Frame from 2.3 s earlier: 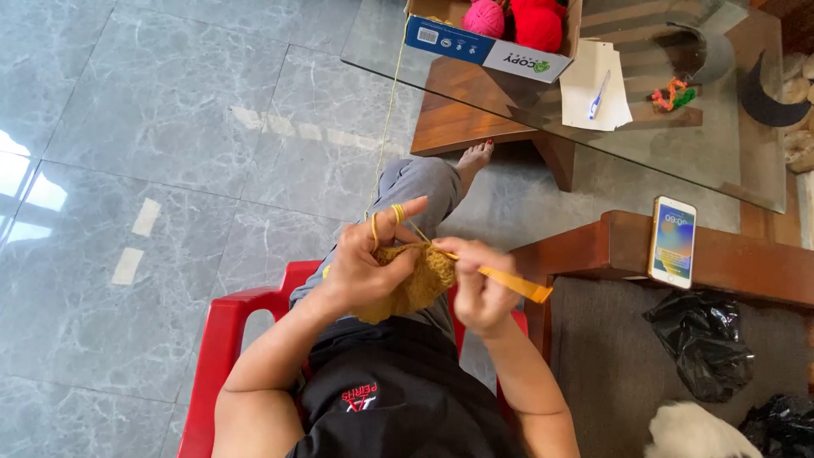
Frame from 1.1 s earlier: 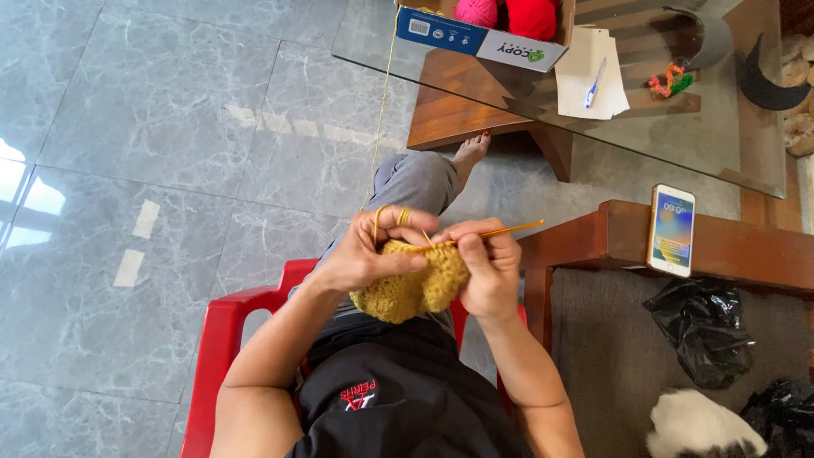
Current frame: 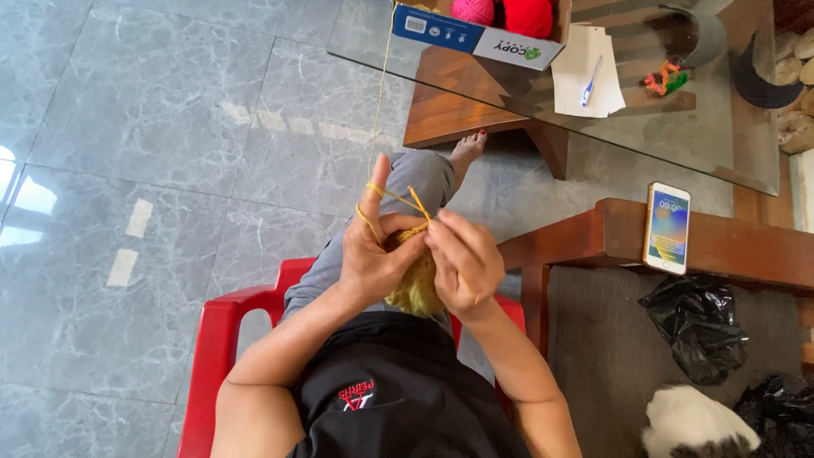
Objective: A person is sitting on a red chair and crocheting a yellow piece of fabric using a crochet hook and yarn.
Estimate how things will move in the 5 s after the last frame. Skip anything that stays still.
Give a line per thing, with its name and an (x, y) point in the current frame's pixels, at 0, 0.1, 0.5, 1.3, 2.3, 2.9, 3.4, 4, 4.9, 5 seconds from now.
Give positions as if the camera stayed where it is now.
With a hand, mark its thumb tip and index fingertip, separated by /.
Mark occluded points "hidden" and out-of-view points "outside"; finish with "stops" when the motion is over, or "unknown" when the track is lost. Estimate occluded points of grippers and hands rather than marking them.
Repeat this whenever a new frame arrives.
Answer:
orange crochet hook: (440, 238) (436, 250) (482, 251) (485, 248) (486, 265) (476, 253) (484, 250) (485, 245) (488, 250) (479, 249)
yellow crocheted fabric piece: (415, 274) (411, 269) (407, 280) (435, 279) (399, 288) (422, 273) (415, 286) (411, 282) stops
left hand: (426, 235)/(377, 163) (427, 244)/(373, 162) (411, 254)/(406, 187) (383, 245)/(373, 261) (407, 255)/(413, 177) (442, 259)/(430, 190) (421, 270)/(427, 207) (411, 263)/(420, 230) (413, 257)/(412, 236) (423, 263)/(420, 197)
right hand: (431, 236)/(428, 227) (425, 250)/(422, 246) (483, 250)/(471, 245) (486, 245)/(471, 249) (478, 264)/(466, 255) (456, 242)/(452, 237) (480, 249)/(469, 242) (485, 240)/(476, 243) (491, 248)/(477, 250) (470, 244)/(458, 245)

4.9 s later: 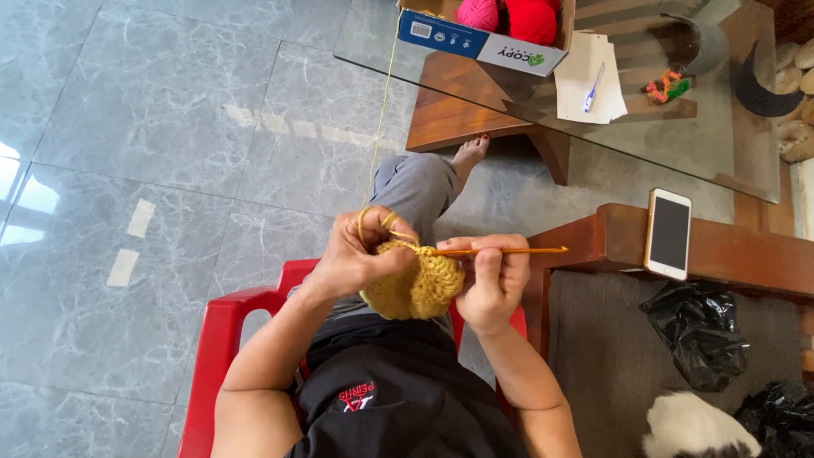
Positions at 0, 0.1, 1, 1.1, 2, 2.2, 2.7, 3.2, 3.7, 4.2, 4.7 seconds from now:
orange crochet hook: (491, 251) (482, 250) (485, 272) (487, 264) (463, 265) (480, 272) (481, 243) (480, 236) (474, 240) (475, 253) (467, 266)
yellow crocheted fabric piece: (412, 282) (415, 279) (405, 282) (403, 285) (407, 280) (400, 287) (402, 285) (412, 278) (420, 283) (439, 286) (420, 256)
left hand: (416, 257)/(415, 236) (426, 263)/(424, 198) (411, 251)/(396, 169) (411, 254)/(403, 175) (424, 260)/(418, 178) (405, 253)/(419, 181) (418, 258)/(424, 192) (435, 259)/(431, 190) (408, 278)/(415, 195) (357, 246)/(361, 276) (428, 264)/(419, 187)
right hand: (494, 248)/(480, 251) (473, 244)/(461, 245) (474, 271)/(461, 258) (487, 261)/(473, 258) (451, 268)/(447, 255) (462, 272)/(456, 259) (484, 243)/(469, 241) (482, 234)/(469, 232) (474, 233)/(464, 234) (479, 250)/(467, 252) (457, 269)/(451, 267)

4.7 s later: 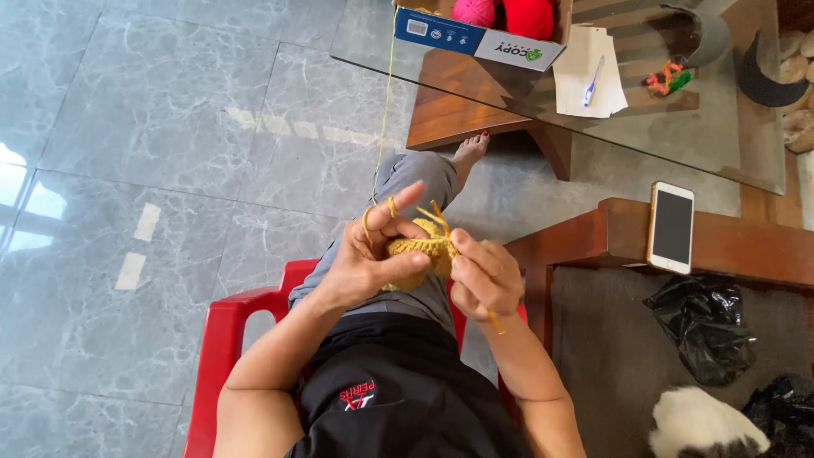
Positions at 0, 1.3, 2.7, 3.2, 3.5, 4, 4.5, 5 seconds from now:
orange crochet hook: (466, 265) (485, 278) (482, 258) (487, 261) (438, 246) (493, 261) (452, 250) (487, 271)
yellow crocheted fabric piece: (418, 256) (404, 274) (434, 288) (429, 276) (414, 266) (406, 273) (416, 267) (397, 281)
left hand: (427, 264)/(417, 186) (405, 251)/(405, 222) (409, 218)/(389, 231) (443, 253)/(398, 169) (430, 257)/(377, 163) (412, 249)/(401, 178) (433, 247)/(420, 176) (385, 253)/(414, 208)
right hand: (456, 268)/(450, 266) (484, 286)/(468, 268) (493, 250)/(476, 259) (473, 252)/(470, 244) (431, 261)/(431, 259) (492, 258)/(480, 255) (443, 255)/(442, 250) (483, 273)/(473, 268)

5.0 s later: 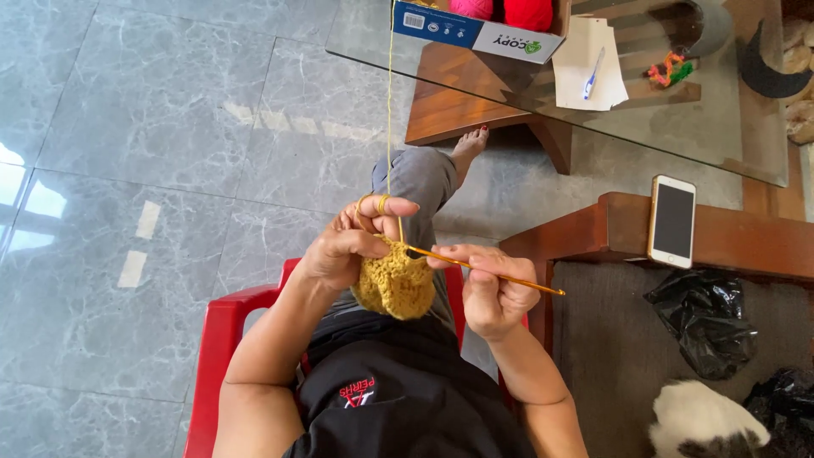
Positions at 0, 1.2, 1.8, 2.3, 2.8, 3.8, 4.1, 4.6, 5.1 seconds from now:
orange crochet hook: (485, 270) (468, 237) (487, 237) (470, 236) (442, 260) (485, 243) (435, 266) (485, 246) (467, 252)
yellow crocheted fabric piece: (394, 280) (424, 278) (407, 295) (418, 282) (406, 274) (410, 271) (401, 265) (408, 273) (428, 286)
left hand: (382, 252)/(411, 206) (418, 292)/(390, 157) (415, 286)/(413, 172) (431, 258)/(386, 167) (431, 245)/(381, 174) (408, 249)/(402, 191) (421, 254)/(409, 187) (411, 251)/(408, 215) (399, 229)/(400, 219)
right hand: (481, 272)/(470, 266) (475, 229)/(463, 232) (494, 234)/(485, 234) (474, 231)/(464, 232) (429, 252)/(427, 249) (482, 238)/(472, 239) (420, 268)/(418, 263) (481, 239)/(470, 240) (459, 248)/(448, 254)

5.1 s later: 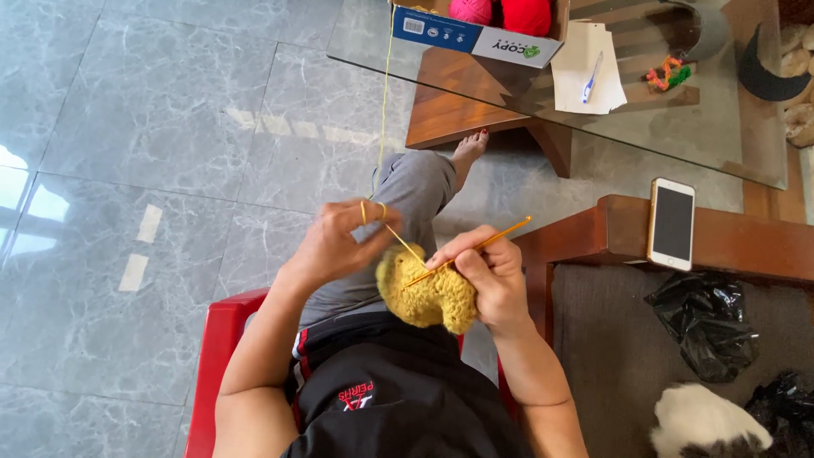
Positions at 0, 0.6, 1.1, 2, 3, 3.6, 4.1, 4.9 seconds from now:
orange crochet hook: (467, 253) (473, 260) (450, 255) (476, 237) (458, 256) (481, 275) (489, 254) (479, 257)
yellow crocheted fabric piece: (427, 288) (418, 276) (406, 271) (421, 281) (418, 271) (406, 276) (397, 289) (408, 285)
left hand: (399, 231)/(400, 221) (429, 252)/(416, 177) (423, 251)/(415, 185) (416, 248)/(418, 231) (438, 242)/(369, 163) (413, 248)/(399, 160) (403, 265)/(420, 203) (430, 261)/(427, 199)
right hand: (459, 250)/(448, 256) (456, 254)/(451, 244) (436, 254)/(429, 251) (474, 234)/(462, 239) (440, 250)/(445, 242) (465, 270)/(461, 258) (493, 255)/(481, 251) (473, 254)/(462, 247)

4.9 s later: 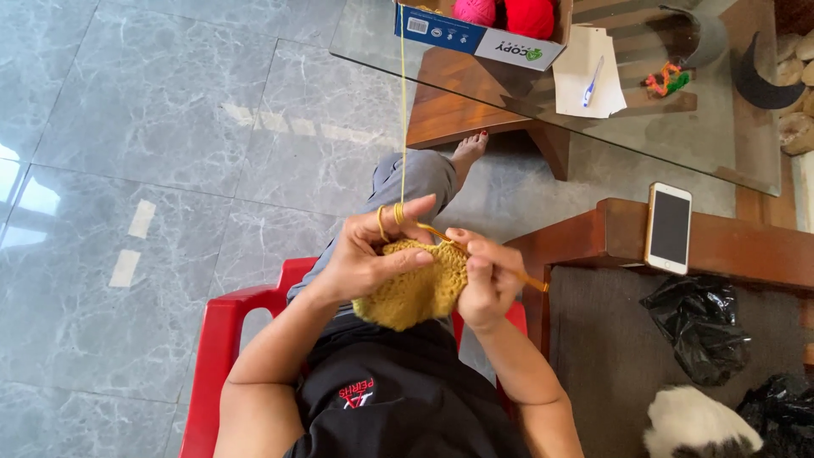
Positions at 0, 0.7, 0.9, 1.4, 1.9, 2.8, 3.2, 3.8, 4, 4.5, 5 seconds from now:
orange crochet hook: (482, 257) (489, 276) (441, 268) (495, 244) (469, 266) (437, 242) (479, 251) (464, 248) (489, 231) (476, 253) (466, 258)
yellow crocheted fabric piece: (411, 284) (414, 272) (410, 264) (408, 271) (409, 272) (408, 271) (401, 274) (413, 275) (420, 278) (429, 284) (420, 275)
left hand: (433, 260)/(431, 199) (417, 257)/(422, 212) (431, 250)/(421, 187) (417, 252)/(413, 227) (424, 248)/(402, 168) (417, 245)/(378, 173) (408, 250)/(393, 169) (426, 254)/(410, 179) (409, 242)/(417, 229) (358, 284)/(393, 257) (441, 255)/(384, 160)
right hand: (476, 255)/(465, 247) (472, 259)/(440, 254) (429, 269)/(426, 266) (495, 240)/(485, 241) (453, 261)/(452, 252) (425, 238)/(425, 230) (465, 246)/(457, 242) (461, 240)/(453, 238) (487, 228)/(473, 232) (479, 249)/(463, 255) (448, 254)/(451, 246)

